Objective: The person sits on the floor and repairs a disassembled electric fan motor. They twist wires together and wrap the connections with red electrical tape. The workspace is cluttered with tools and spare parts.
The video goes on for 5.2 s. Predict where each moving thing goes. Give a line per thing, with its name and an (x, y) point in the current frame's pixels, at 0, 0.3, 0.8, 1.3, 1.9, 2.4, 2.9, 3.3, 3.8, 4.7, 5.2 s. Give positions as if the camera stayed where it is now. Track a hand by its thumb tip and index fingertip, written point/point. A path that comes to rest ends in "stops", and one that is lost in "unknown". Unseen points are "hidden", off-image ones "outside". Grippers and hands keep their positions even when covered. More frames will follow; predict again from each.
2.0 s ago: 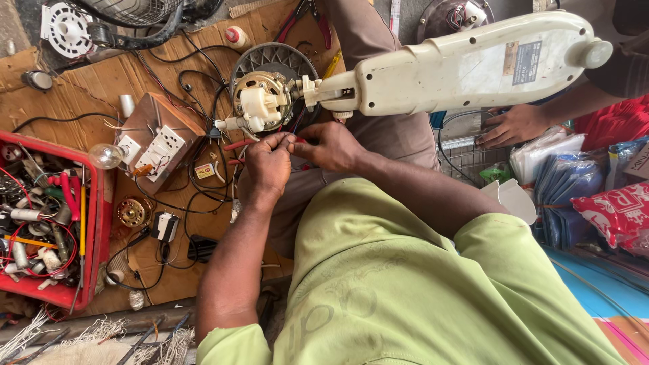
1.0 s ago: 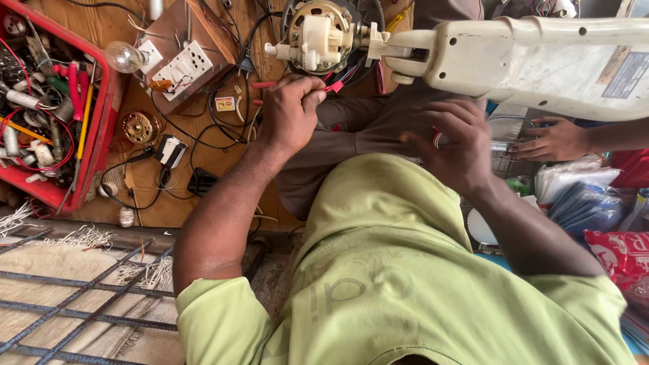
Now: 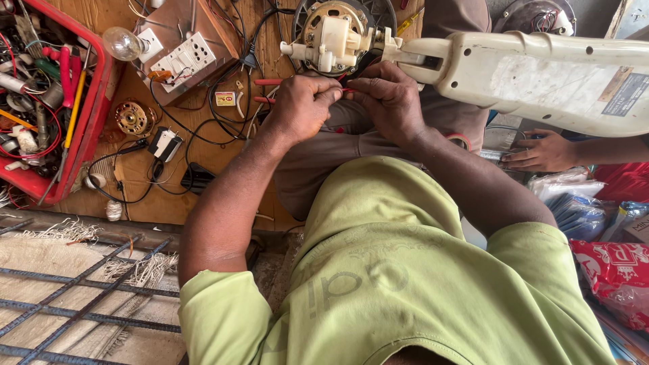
left hand: (339, 89)/(341, 84) (341, 91)/(341, 81) (341, 92)/(344, 84) (342, 95)/(346, 87) (341, 96)/(345, 95) (333, 100)/(333, 94) (338, 98)/(335, 77) (336, 96)/(333, 83) (336, 98)/(336, 92) (330, 96)/(331, 94) (324, 96)/(326, 92)
right hand: (353, 96)/(350, 82) (350, 94)/(351, 84) (351, 96)/(352, 85) (353, 100)/(353, 89) (351, 102)/(350, 94) (365, 107)/(369, 92) (364, 83)/(356, 82) (361, 89)/(353, 88) (346, 85)/(352, 98) (345, 91)/(345, 98) (361, 84)/(350, 91)

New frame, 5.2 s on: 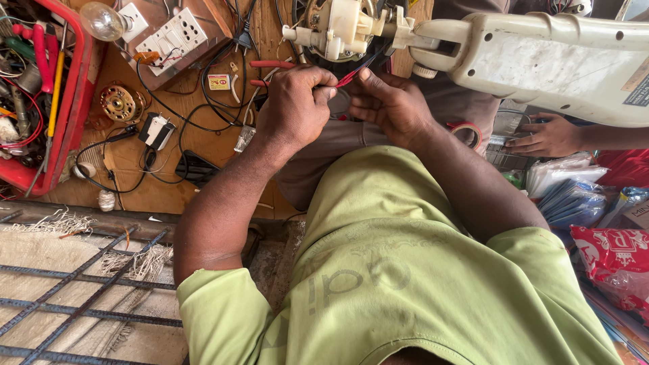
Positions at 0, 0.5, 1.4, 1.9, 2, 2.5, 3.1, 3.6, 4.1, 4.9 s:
red electrical tape roll: (464, 136) (464, 136) (464, 136) (467, 143) (460, 141) (363, 119) (328, 95) (329, 87) (329, 95) (338, 78)
red and black motor wires: (351, 76) (345, 81) (362, 70) (365, 72) (362, 71) (354, 70) (347, 70) (350, 69) (347, 71) (361, 59)
left hand: (329, 87)/(331, 82) (331, 89)/(332, 80) (346, 85)/(346, 80) (348, 84)/(346, 83) (347, 84)/(346, 82) (327, 93)/(333, 76) (318, 81)/(322, 72) (317, 81)/(317, 63) (320, 80)/(318, 73) (318, 94)/(324, 87)
right hand: (368, 74)/(356, 80) (355, 74)/(348, 78) (377, 97)/(369, 109) (452, 161)/(459, 146) (449, 164)/(454, 149) (362, 144)/(366, 139) (337, 102)/(330, 101) (337, 100)/(330, 96) (339, 110)/(331, 102) (378, 79)/(367, 60)

